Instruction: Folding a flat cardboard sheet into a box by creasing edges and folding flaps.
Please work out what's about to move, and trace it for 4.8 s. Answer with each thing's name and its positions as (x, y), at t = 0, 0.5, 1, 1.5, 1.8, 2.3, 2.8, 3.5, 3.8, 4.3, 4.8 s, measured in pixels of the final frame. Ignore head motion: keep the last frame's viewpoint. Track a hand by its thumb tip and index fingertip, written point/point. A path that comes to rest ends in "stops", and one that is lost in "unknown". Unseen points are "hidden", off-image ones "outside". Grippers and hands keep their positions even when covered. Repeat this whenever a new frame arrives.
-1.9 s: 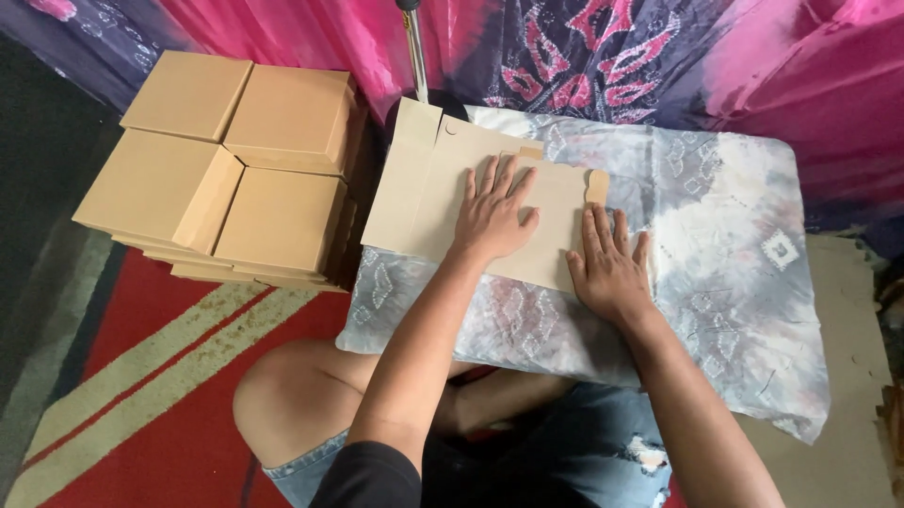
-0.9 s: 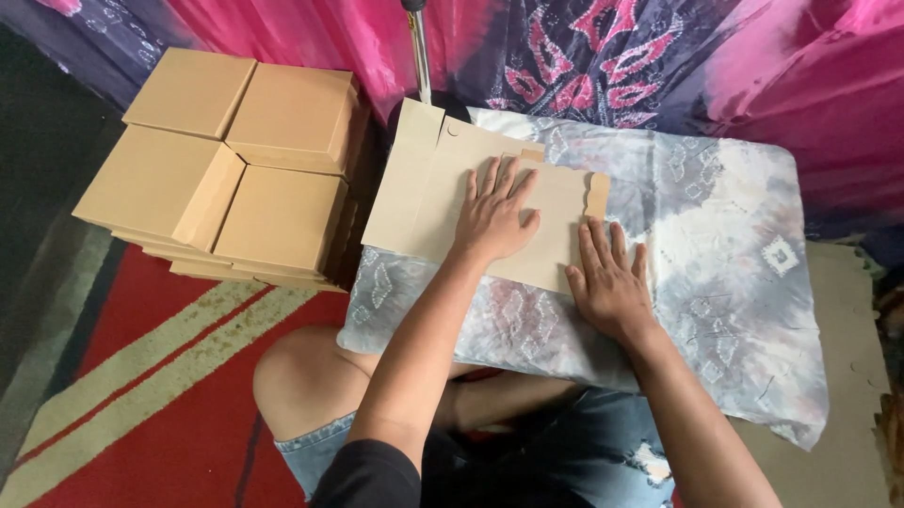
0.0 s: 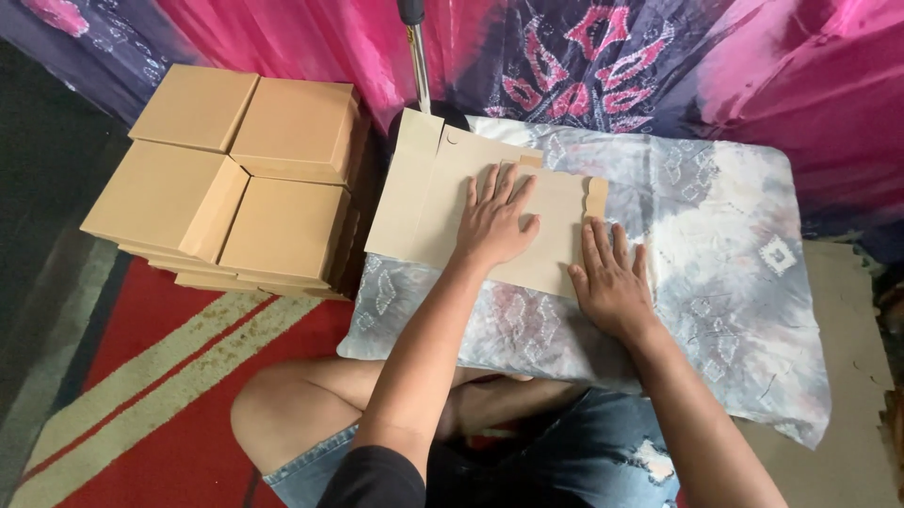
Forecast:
right hand: (570, 264)/(587, 229) (577, 226)/(593, 193) (572, 254)/(588, 218) (574, 282)/(587, 245) (580, 227)/(592, 194) (576, 275)/(589, 238) (575, 236)/(587, 202) (574, 242)/(587, 206) (572, 251)/(585, 217) (575, 249)/(588, 213) (576, 258)/(590, 224)

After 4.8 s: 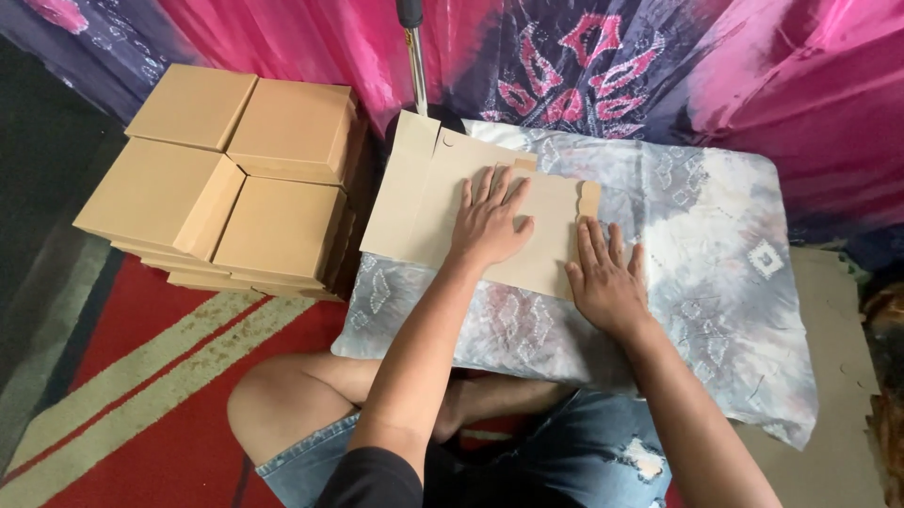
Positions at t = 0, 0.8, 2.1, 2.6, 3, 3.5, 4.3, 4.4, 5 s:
right hand: (569, 261)/(583, 228) (566, 257)/(581, 225) (572, 224)/(586, 194) (570, 276)/(583, 241) (575, 227)/(590, 194) (570, 254)/(583, 220) (571, 242)/(587, 210) (571, 224)/(589, 192) (569, 256)/(583, 223)

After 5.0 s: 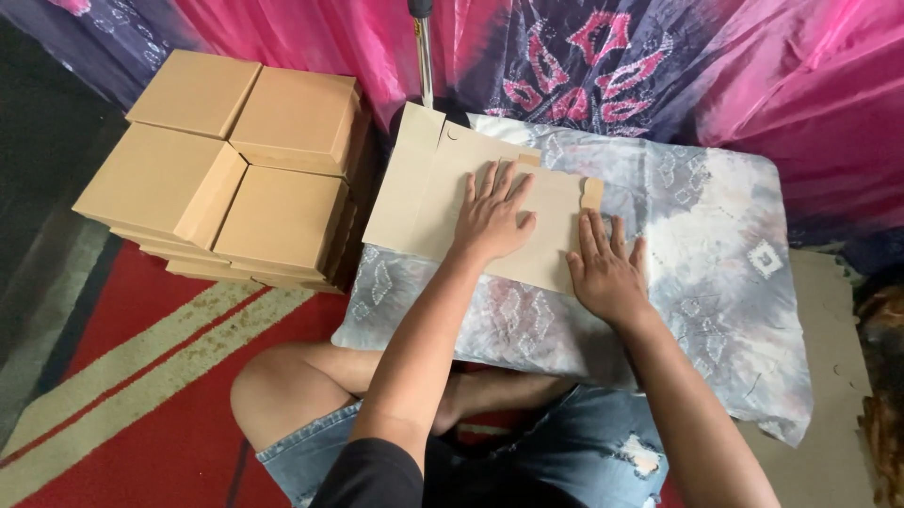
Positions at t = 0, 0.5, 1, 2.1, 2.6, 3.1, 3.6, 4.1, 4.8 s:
left hand: (533, 217)/(531, 177) (534, 215)/(530, 176) (499, 195)/(512, 187) (513, 291)/(510, 252) (514, 292)/(510, 252) (521, 294)/(510, 252) (500, 232)/(501, 219) (509, 229)/(509, 193) (508, 231)/(508, 194)
right hand: (571, 252)/(585, 220) (570, 271)/(584, 237) (571, 236)/(585, 203) (567, 233)/(583, 202) (569, 248)/(582, 215) (573, 279)/(581, 243) (576, 220)/(586, 188) (572, 281)/(582, 244) (574, 275)/(584, 241)

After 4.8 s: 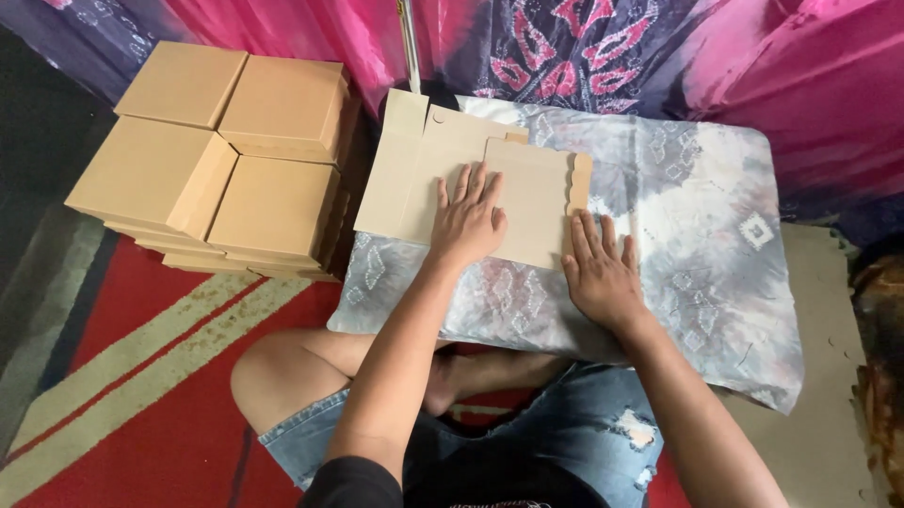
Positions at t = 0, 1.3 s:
right hand: (567, 255)/(577, 221) (568, 204)/(580, 172)

